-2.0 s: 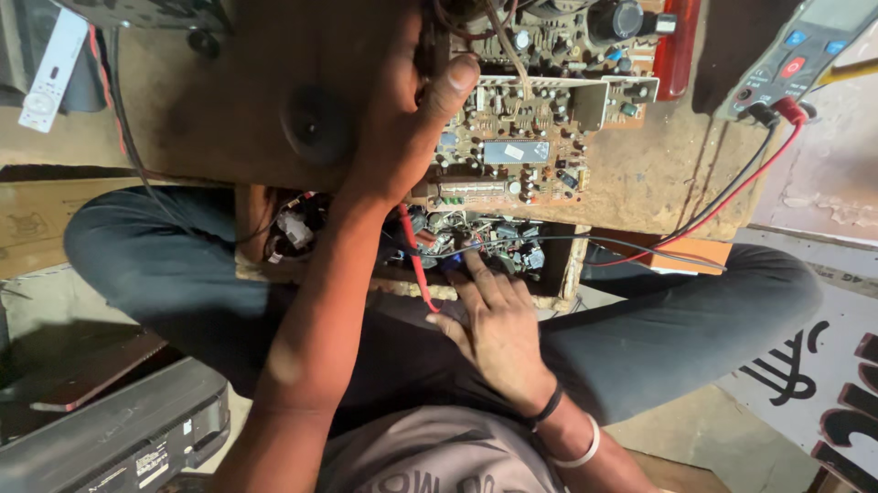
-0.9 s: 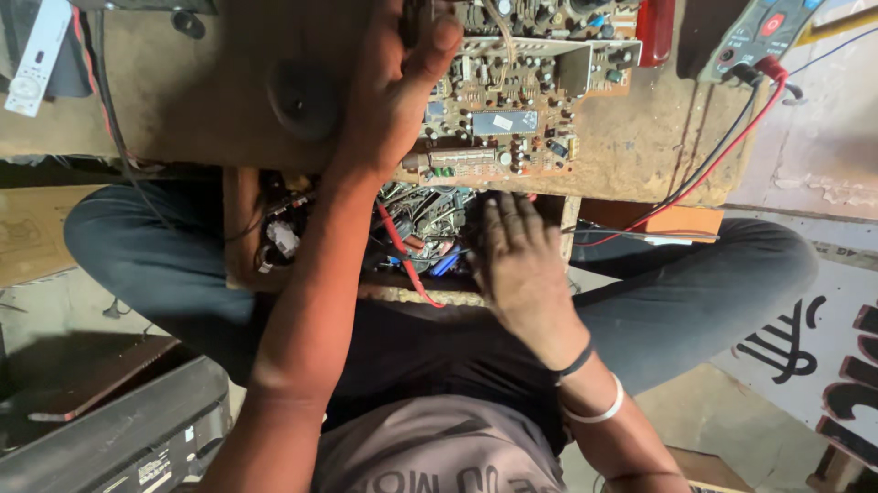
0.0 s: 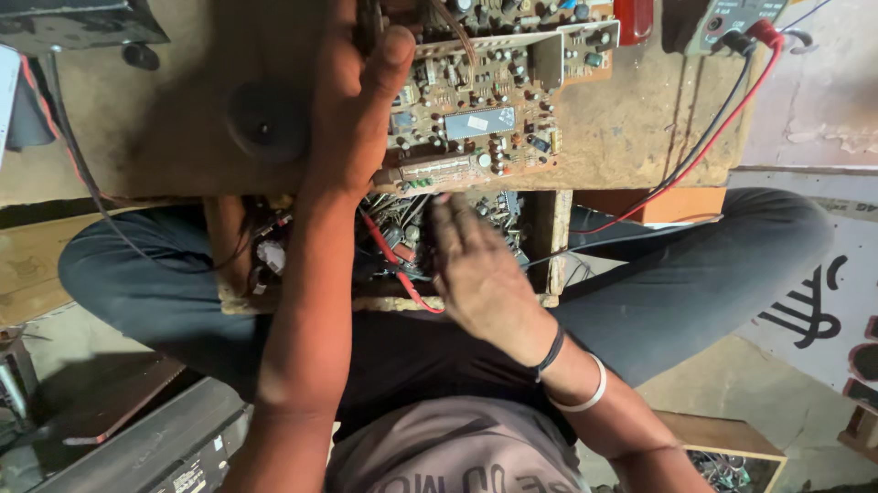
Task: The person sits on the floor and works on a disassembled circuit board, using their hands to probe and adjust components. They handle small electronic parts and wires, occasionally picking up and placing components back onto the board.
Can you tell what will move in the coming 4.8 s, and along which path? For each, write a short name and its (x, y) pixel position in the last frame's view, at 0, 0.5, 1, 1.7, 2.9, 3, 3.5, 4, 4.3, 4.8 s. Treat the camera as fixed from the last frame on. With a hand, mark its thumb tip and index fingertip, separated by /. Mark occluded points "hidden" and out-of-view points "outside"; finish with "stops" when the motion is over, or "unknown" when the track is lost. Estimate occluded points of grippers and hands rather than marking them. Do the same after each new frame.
small transistor: hidden hidden hidden hidden hidden hidden hidden (494, 233) (510, 233) (516, 246)
left hand: (399, 52)/(407, 5) (393, 48)/(397, 41) (402, 43)/(398, 58) (418, 41)/(409, 60) (433, 43)/(429, 20) (432, 42)/(429, 16) (427, 44)/(425, 5) (419, 41)/(415, 35) (413, 40)/(403, 48) (410, 44)/(409, 32)
right hand: (438, 266)/(446, 204) (429, 314)/(409, 252) (438, 297)/(447, 253) (441, 280)/(449, 223) (451, 206)/(455, 212) (435, 205)/(451, 214) (438, 221)/(442, 217) (513, 234)/(489, 210) (533, 245)/(500, 203) (528, 260)/(502, 225)

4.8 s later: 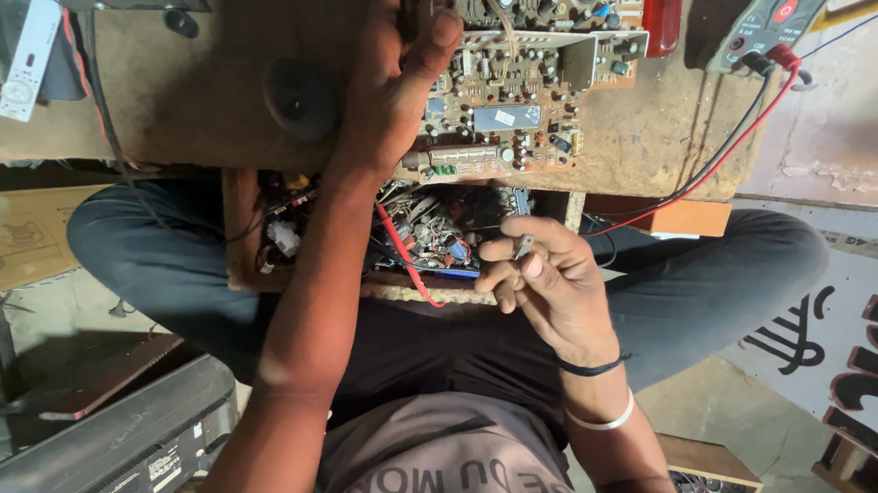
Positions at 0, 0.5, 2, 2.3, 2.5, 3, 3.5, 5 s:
circuit board: (519, 42) (517, 43) (519, 41) (515, 44) (512, 45) (512, 49) (531, 56) (518, 51)
small transistor: (524, 246) (528, 273) (591, 169) (588, 141) (582, 93) (547, 109) (527, 117) (485, 99)
left hand: (443, 38)/(440, 28) (446, 33)/(433, 46) (447, 35)/outside (448, 36)/outside (452, 35)/outside (451, 46)/outside (452, 65)/outside (446, 53)/outside
right hand: (535, 260)/(512, 225) (537, 288)/(519, 252) (569, 173)/(576, 163) (566, 150)/(593, 123) (560, 108)/(581, 87) (554, 123)/(571, 97) (536, 130)/(554, 111) (491, 122)/(498, 101)

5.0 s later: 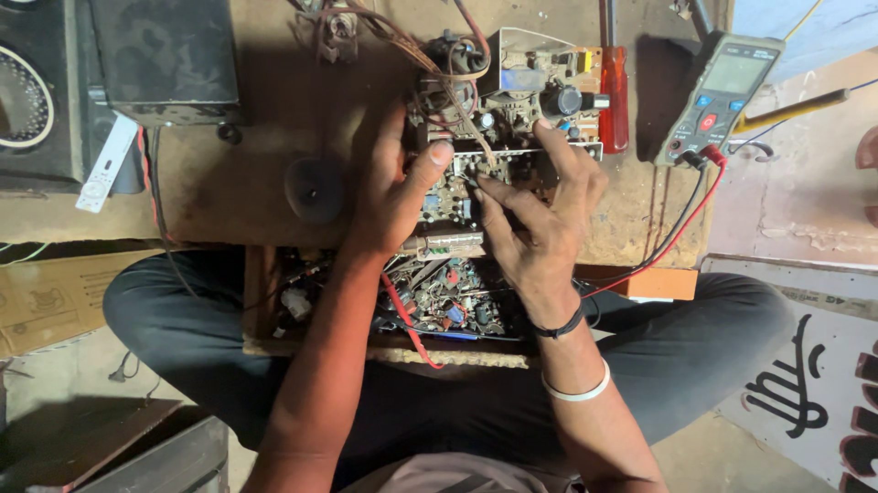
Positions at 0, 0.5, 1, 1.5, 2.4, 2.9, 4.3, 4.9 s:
small transistor: (476, 182) (477, 187) (479, 182) (475, 188) (478, 185) (475, 189) (477, 184) (512, 188)
right hand: (482, 199)/(488, 183) (484, 200)/(490, 187) (485, 198)/(491, 188) (487, 204)/(493, 191) (484, 197)/(492, 191) (484, 201)/(488, 191) (487, 199)/(487, 183) (526, 193)/(531, 183)

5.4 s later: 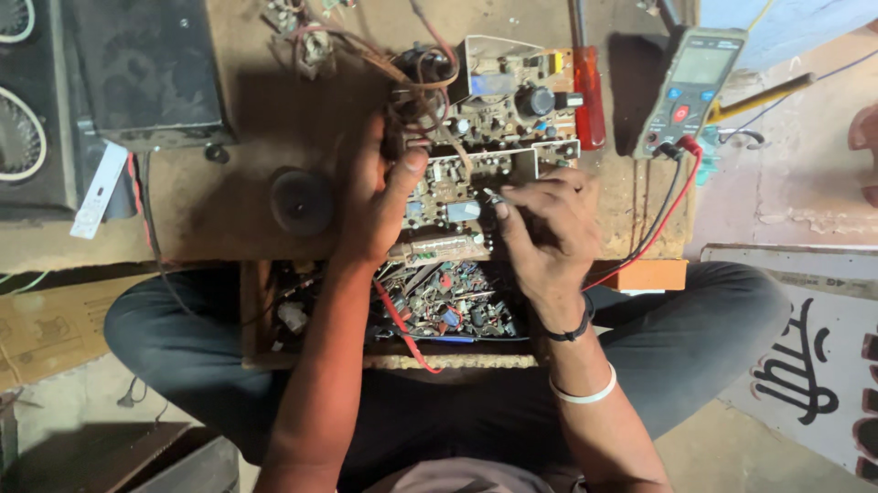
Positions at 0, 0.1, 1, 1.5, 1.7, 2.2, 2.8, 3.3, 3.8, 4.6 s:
circuit board: (480, 149) (479, 149) (481, 147) (482, 147) (482, 146) (480, 148) (501, 136) stops
small transistor: (494, 197) (500, 192) (546, 190) (558, 182) (557, 187) (558, 183) (538, 187) (511, 206) stops
left hand: (418, 151)/(416, 102) (417, 154)/(412, 99) (413, 153)/(416, 104) (414, 153)/(415, 103) (415, 153)/(416, 103) (413, 153)/(414, 112) (441, 135)/(406, 101) (501, 210)/(494, 199) (499, 211)/(488, 204) (487, 220)/(488, 212)
right hand: (503, 201)/(514, 192) (508, 202)/(513, 190) (547, 193)/(559, 188) (549, 192)/(564, 167) (552, 189)/(560, 173) (562, 188)/(561, 169) (535, 197)/(541, 172) (505, 216)/(520, 189) (499, 217)/(506, 192) (502, 221)/(508, 204)

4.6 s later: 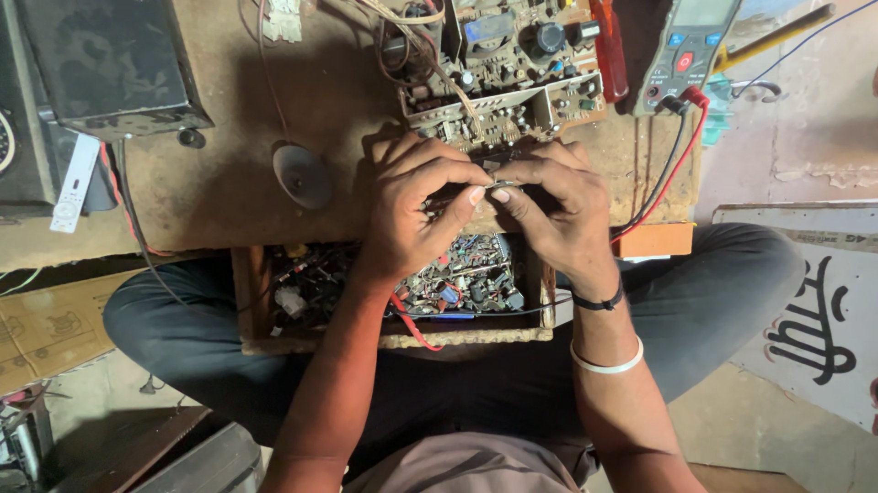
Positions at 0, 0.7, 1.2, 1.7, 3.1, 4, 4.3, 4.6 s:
small transistor: (502, 183) (491, 184) (498, 185) (498, 180) (494, 187) (487, 197) (553, 148) (535, 150)
left hand: (480, 193)/(481, 184) (480, 183)/(480, 166) (486, 192)/(484, 170) (476, 187)/(485, 183) (485, 198)/(469, 187) (464, 199)/(462, 184) (434, 164)/(379, 100) (455, 165)/(395, 81)
right hand: (498, 194)/(503, 175) (495, 189)/(501, 175) (491, 193)/(501, 175) (498, 179)/(509, 166) (499, 185)/(507, 176) (491, 201)/(504, 189) (558, 158)/(571, 151) (540, 162)/(548, 149)

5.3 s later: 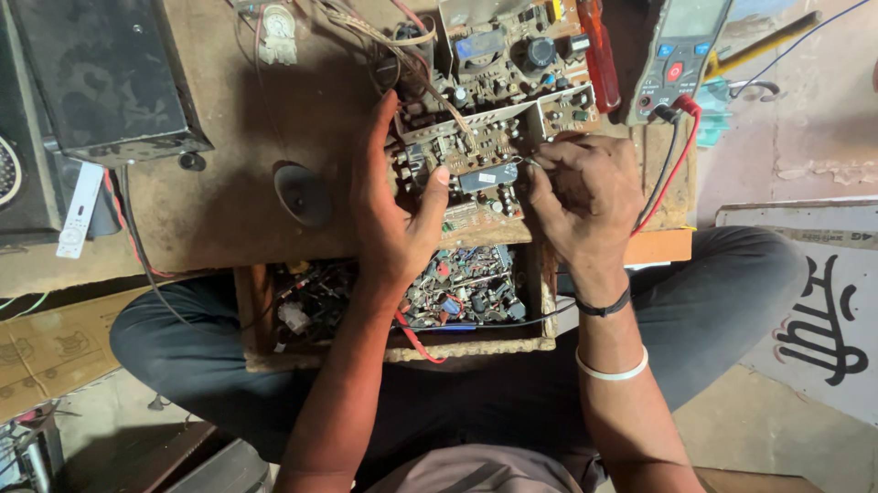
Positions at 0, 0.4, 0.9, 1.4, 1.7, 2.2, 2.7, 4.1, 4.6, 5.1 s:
circuit board: (487, 112) (485, 128) (474, 152) (469, 163) (478, 148) (478, 137) stops
small transistor: (530, 159) (547, 150) (572, 177) (579, 215) (534, 274) (487, 270) (470, 268) (455, 274) (459, 266) (512, 260)
left hand: (437, 170)/(392, 100) (425, 169)/(389, 122) (400, 186)/(373, 143) (407, 202)/(383, 161) (411, 195)/(391, 163) (435, 175)/(406, 137) (430, 167)/(410, 136) (430, 167)/(409, 135) (429, 165)/(407, 129) (422, 171)/(400, 135)
right hand: (535, 166)/(549, 148) (561, 155)/(567, 140) (587, 177)/(585, 169) (583, 222)/(599, 210) (533, 280)/(547, 271) (487, 274)/(499, 268) (472, 273)/(488, 270) (457, 277)/(469, 273) (461, 272)/(469, 265) (519, 263)/(532, 258)

